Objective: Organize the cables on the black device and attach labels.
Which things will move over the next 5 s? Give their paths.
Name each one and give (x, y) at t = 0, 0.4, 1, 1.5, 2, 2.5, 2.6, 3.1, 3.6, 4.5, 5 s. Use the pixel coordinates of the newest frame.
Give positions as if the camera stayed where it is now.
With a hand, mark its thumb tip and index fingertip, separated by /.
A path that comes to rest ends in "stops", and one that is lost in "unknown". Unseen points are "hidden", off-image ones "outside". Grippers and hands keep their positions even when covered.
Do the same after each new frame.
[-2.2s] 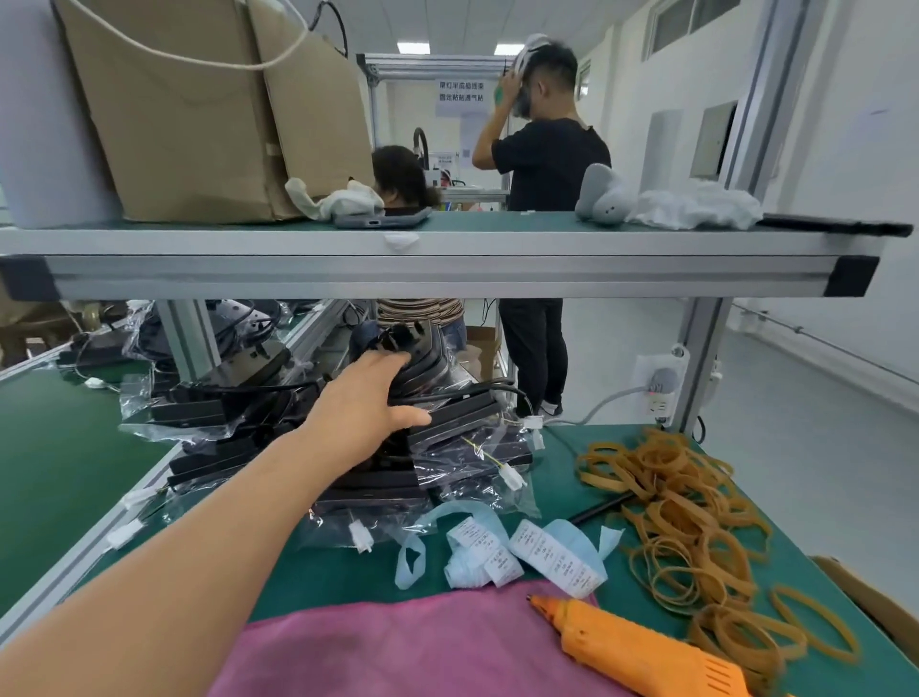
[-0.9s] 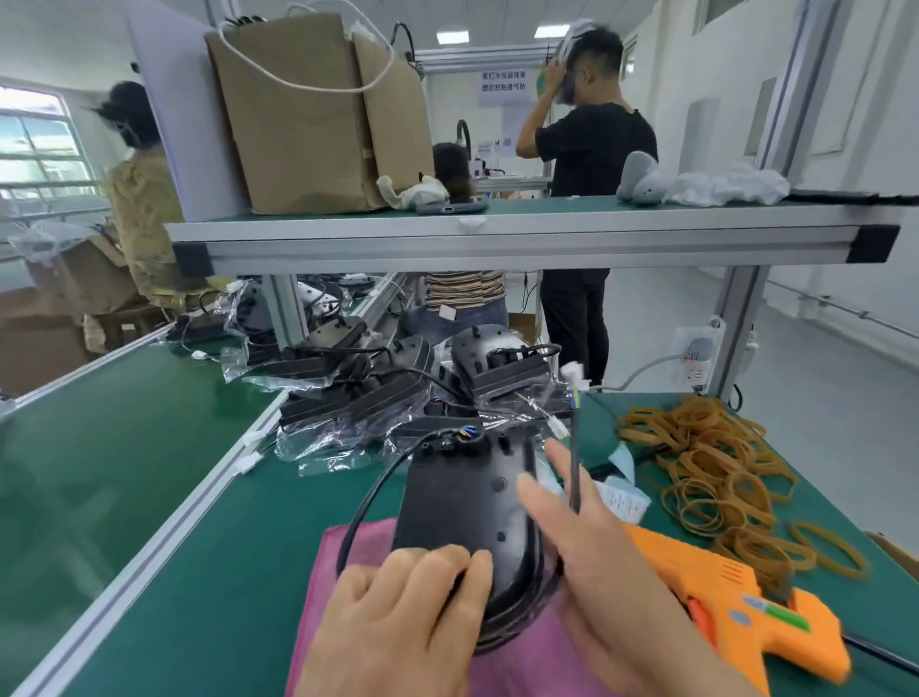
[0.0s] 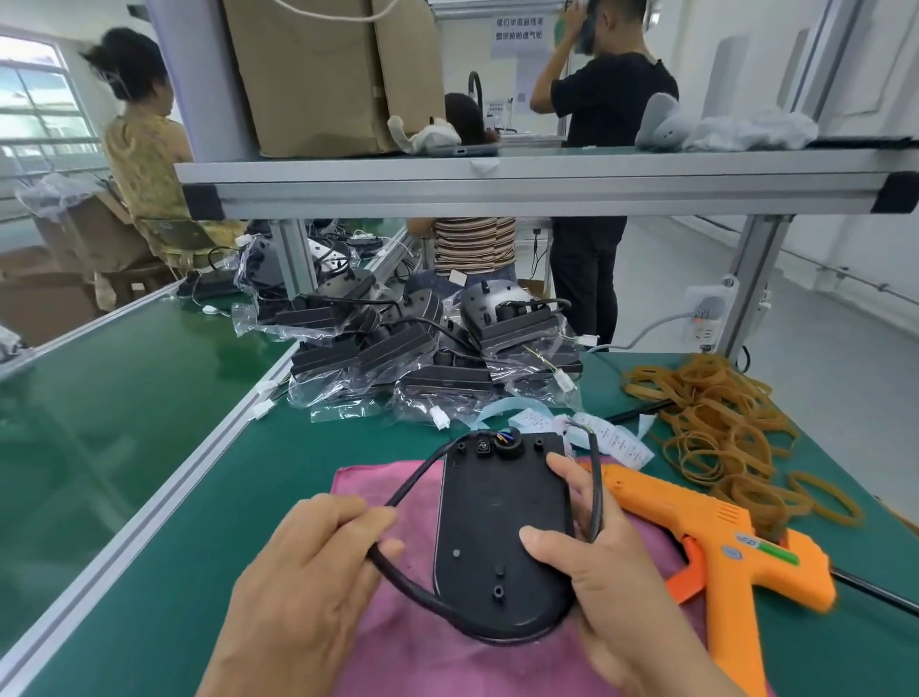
black tail light with red lens and cable: (503, 532) (482, 532) (457, 523) (495, 488) (496, 492) (496, 457) (493, 461) (491, 479) (482, 498) (441, 532) (466, 527)
left hand: (389, 530)/(391, 518) (481, 575)/(490, 576) (433, 527)/(444, 559) (327, 492)/(385, 523) (346, 494)/(386, 496) (433, 514)/(448, 504) (435, 505)/(449, 490) (498, 570)/(493, 575) (487, 513)/(471, 546) (464, 388)/(524, 396) (473, 377)/(474, 371)
right hand: (517, 546)/(535, 468) (499, 539)/(518, 453) (544, 515)/(481, 496) (585, 497)/(508, 467) (525, 547)/(490, 493) (503, 454)/(481, 450) (497, 456)/(473, 458) (489, 479)/(484, 479) (504, 473)/(486, 479) (449, 542)/(452, 487) (476, 535)/(465, 498)

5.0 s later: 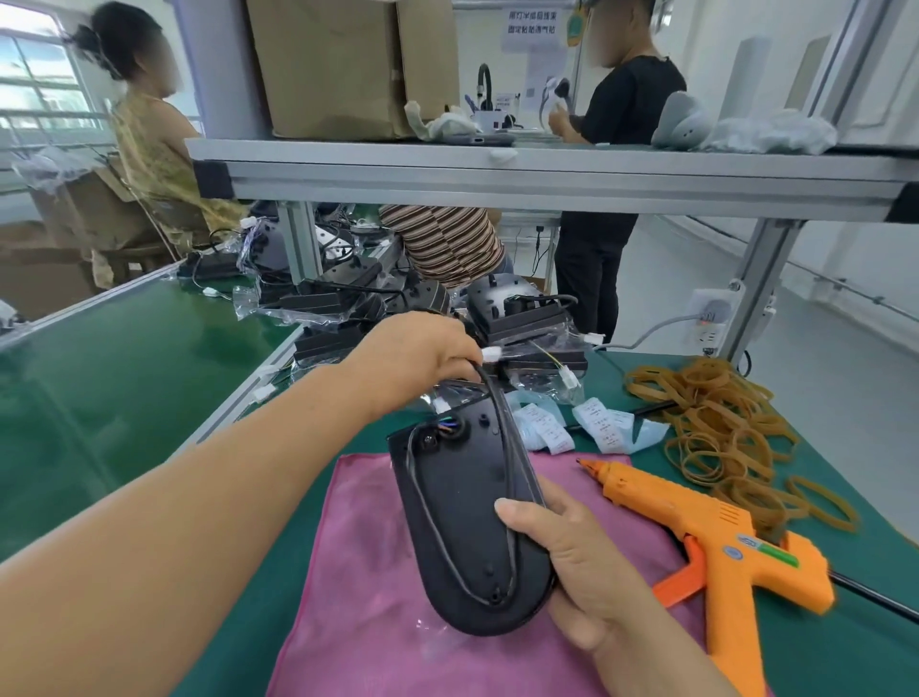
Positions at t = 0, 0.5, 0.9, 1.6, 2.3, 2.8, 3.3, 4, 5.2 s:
black tail light with red lens and cable: (471, 517) (468, 525) (450, 526) (497, 505) (492, 518) (498, 513) (503, 493) (441, 553) (496, 565)
left hand: (482, 369)/(482, 363) (437, 401)/(429, 415) (424, 406)/(430, 416) (446, 438)/(443, 436) (443, 487)/(450, 482) (459, 502)/(459, 510) (451, 522)/(438, 499) (399, 496)/(438, 484) (522, 489)/(515, 480)
right hand: (483, 526)/(472, 489) (488, 514)/(472, 495) (469, 510)/(446, 503) (508, 494)/(499, 481) (494, 510)/(489, 492) (495, 501)/(489, 496) (511, 488)/(505, 476) (526, 465)/(548, 438) (542, 466)/(544, 472)

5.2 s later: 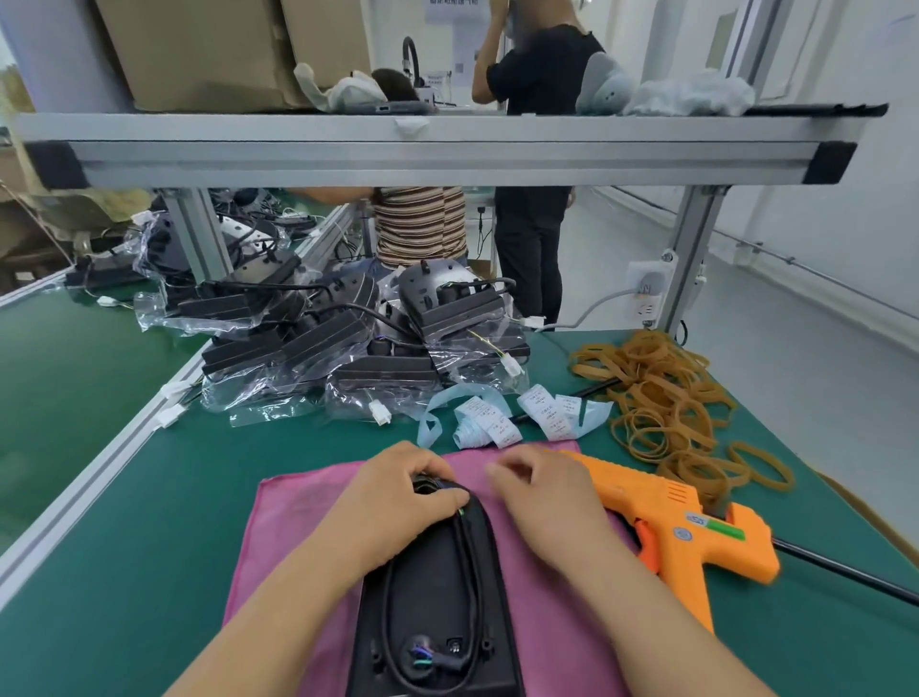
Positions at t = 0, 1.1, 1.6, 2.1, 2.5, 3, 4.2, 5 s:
strip of white labels on blue backing: (484, 420) (453, 400) (464, 430) (492, 460) stops
curled strip of white labels on blue backing: (560, 414) (560, 414) (560, 405) (522, 362) (485, 411) (539, 405) (531, 402) (540, 442)
small white label sticker: hidden hidden hidden hidden hidden hidden (530, 407) (342, 448)
left hand: (466, 495)/(457, 486) (438, 374)/(435, 390) (436, 404)/(431, 409) (508, 364)/(512, 404) (476, 332)/(493, 346) (529, 448)/(537, 442) (516, 396)/(527, 373) (326, 444)/(329, 435)
right hand: (485, 466)/(489, 471) (467, 399)/(459, 410) (559, 413)/(584, 385) (512, 382)/(508, 399) (481, 472)/(484, 472) (541, 359)/(542, 373) (520, 376)/(515, 388) (508, 480)/(537, 487)

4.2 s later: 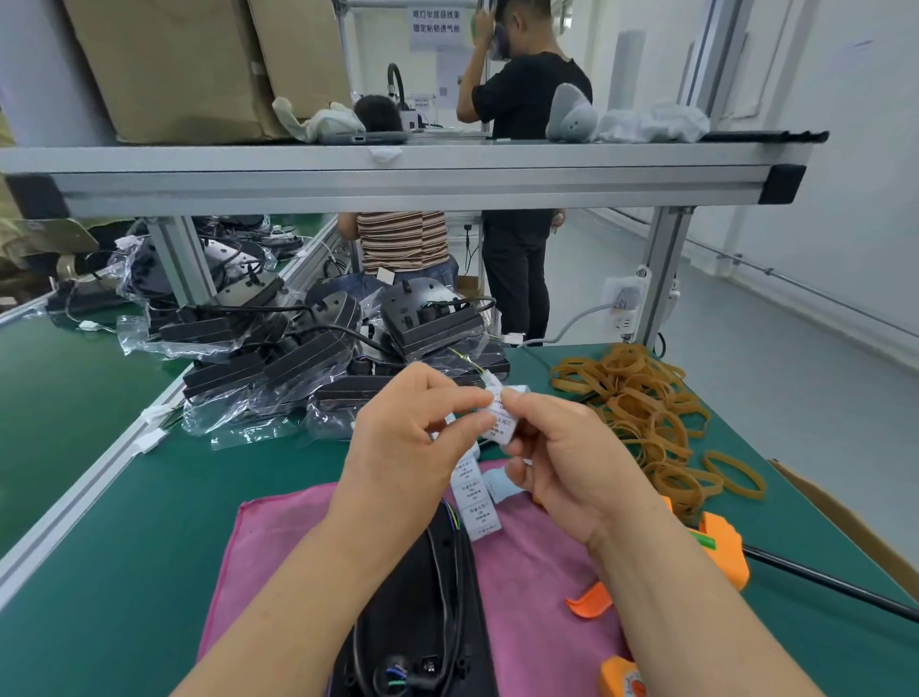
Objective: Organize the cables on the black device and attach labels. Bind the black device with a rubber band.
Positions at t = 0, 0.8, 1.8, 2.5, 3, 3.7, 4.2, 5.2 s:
curled strip of white labels on blue backing: (500, 420) (513, 462) (532, 494) stops
small white label sticker: (500, 424) (317, 470) (413, 569) (404, 569) hidden hidden (405, 574) (401, 571)
tan rubber band: hidden hidden hidden hidden hidden hidden (504, 468) (309, 530)
left hand: (487, 413)/(496, 391) (302, 466)/(304, 457) (398, 542)/(386, 492) (397, 547)/(383, 524) unknown
right hand: (492, 394)/(486, 406) (486, 496)/(515, 502) (409, 564)/(449, 532) (512, 400)/(534, 431) unknown

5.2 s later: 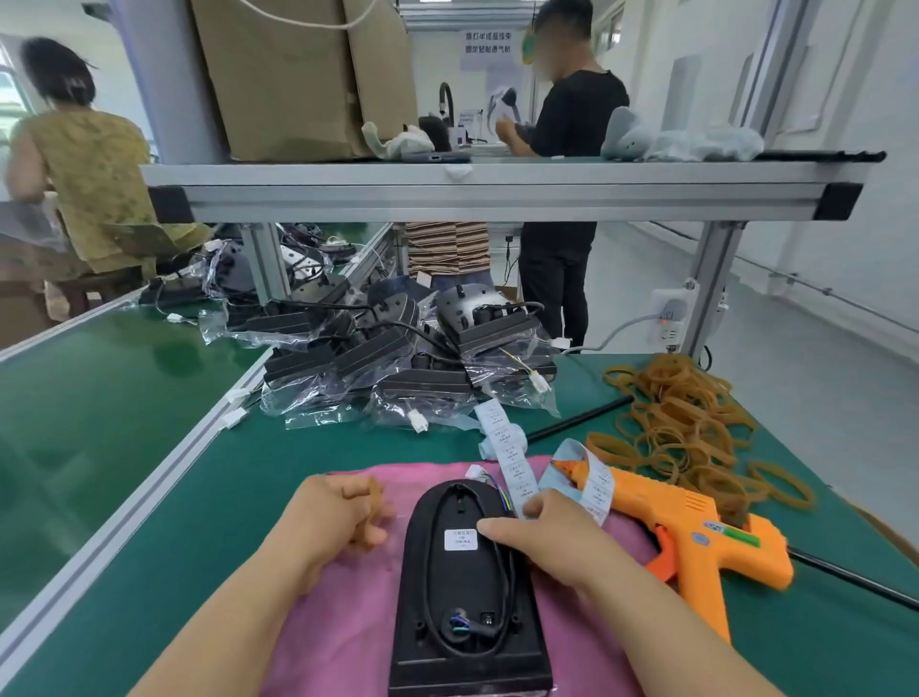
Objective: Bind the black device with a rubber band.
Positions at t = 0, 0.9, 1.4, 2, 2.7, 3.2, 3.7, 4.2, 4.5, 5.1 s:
black tail light with red lens and cable: (465, 582) (446, 496) (444, 509) (429, 511) (445, 492) (452, 478) (468, 470) (471, 471) (472, 472) (489, 480)
small white label sticker: (461, 539) (437, 493) (441, 495) (437, 487) (449, 475) (449, 474) (462, 470) (463, 471) (463, 466) (482, 425)
tan rubber band: (376, 500) (378, 444) (409, 447) (413, 442) (422, 444) (457, 410) (506, 447) (499, 445) (495, 438) (469, 393)
left hand: (373, 507)/(389, 511) (415, 478)/(430, 418) (448, 480)/(435, 382) (461, 441)/(455, 387) (457, 445)/(451, 425) (456, 454)/(461, 391) (460, 450)/(471, 393) (456, 449)/(470, 394) (458, 436)/(454, 372) (413, 498)/(422, 404)
right hand: (475, 522)/(516, 528) (458, 487)/(447, 389) (436, 477)/(425, 402) (437, 481)/(418, 356) (405, 396)/(393, 400) (457, 371)/(453, 372) (539, 434)/(536, 442) (557, 441)/(555, 408) (471, 487)/(487, 407) (498, 421)/(467, 420)

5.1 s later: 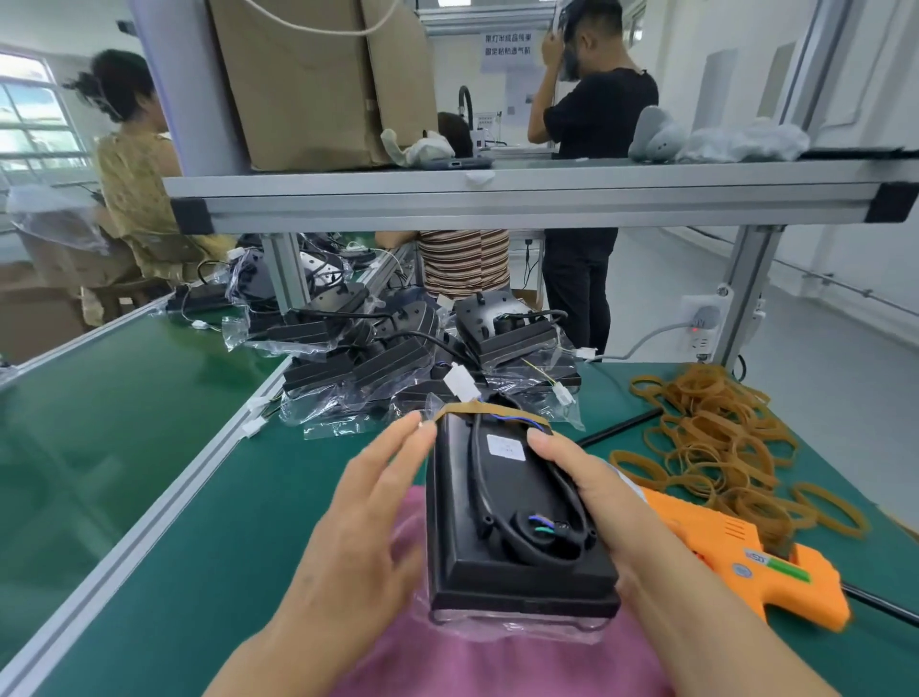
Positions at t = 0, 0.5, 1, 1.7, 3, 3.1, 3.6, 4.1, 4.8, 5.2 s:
black tail light with red lens and cable: (514, 510) (467, 511) (494, 558) (496, 581) (496, 572) (496, 572) (494, 579) (492, 576) (475, 554) (476, 568)
tan rubber band: (491, 411) (462, 594) (492, 676) (496, 672) hidden hidden (502, 656) (494, 656) (481, 656) (482, 665)
tan rubber band: hidden hidden hidden hidden (619, 399) (561, 402) (413, 467) (401, 525) (391, 486) (404, 508)
left hand: (432, 521)/(442, 425) (457, 544)/(435, 496) (464, 511)/(444, 534) (454, 500)/(429, 541) (409, 462)/(420, 447) (448, 441)/(457, 430) (378, 430)/(414, 455) (392, 530)/(419, 509) (440, 508)/(446, 418) (441, 523)/(439, 426)
right hand: (523, 442)/(489, 439) (568, 469)/(536, 472) (489, 501)/(509, 431) (518, 482)/(507, 496) (641, 383)/(628, 393) (572, 385)/(562, 388) (515, 485)/(570, 529) (484, 542)/(496, 532) (486, 510)/(483, 462) (474, 511)/(487, 417)

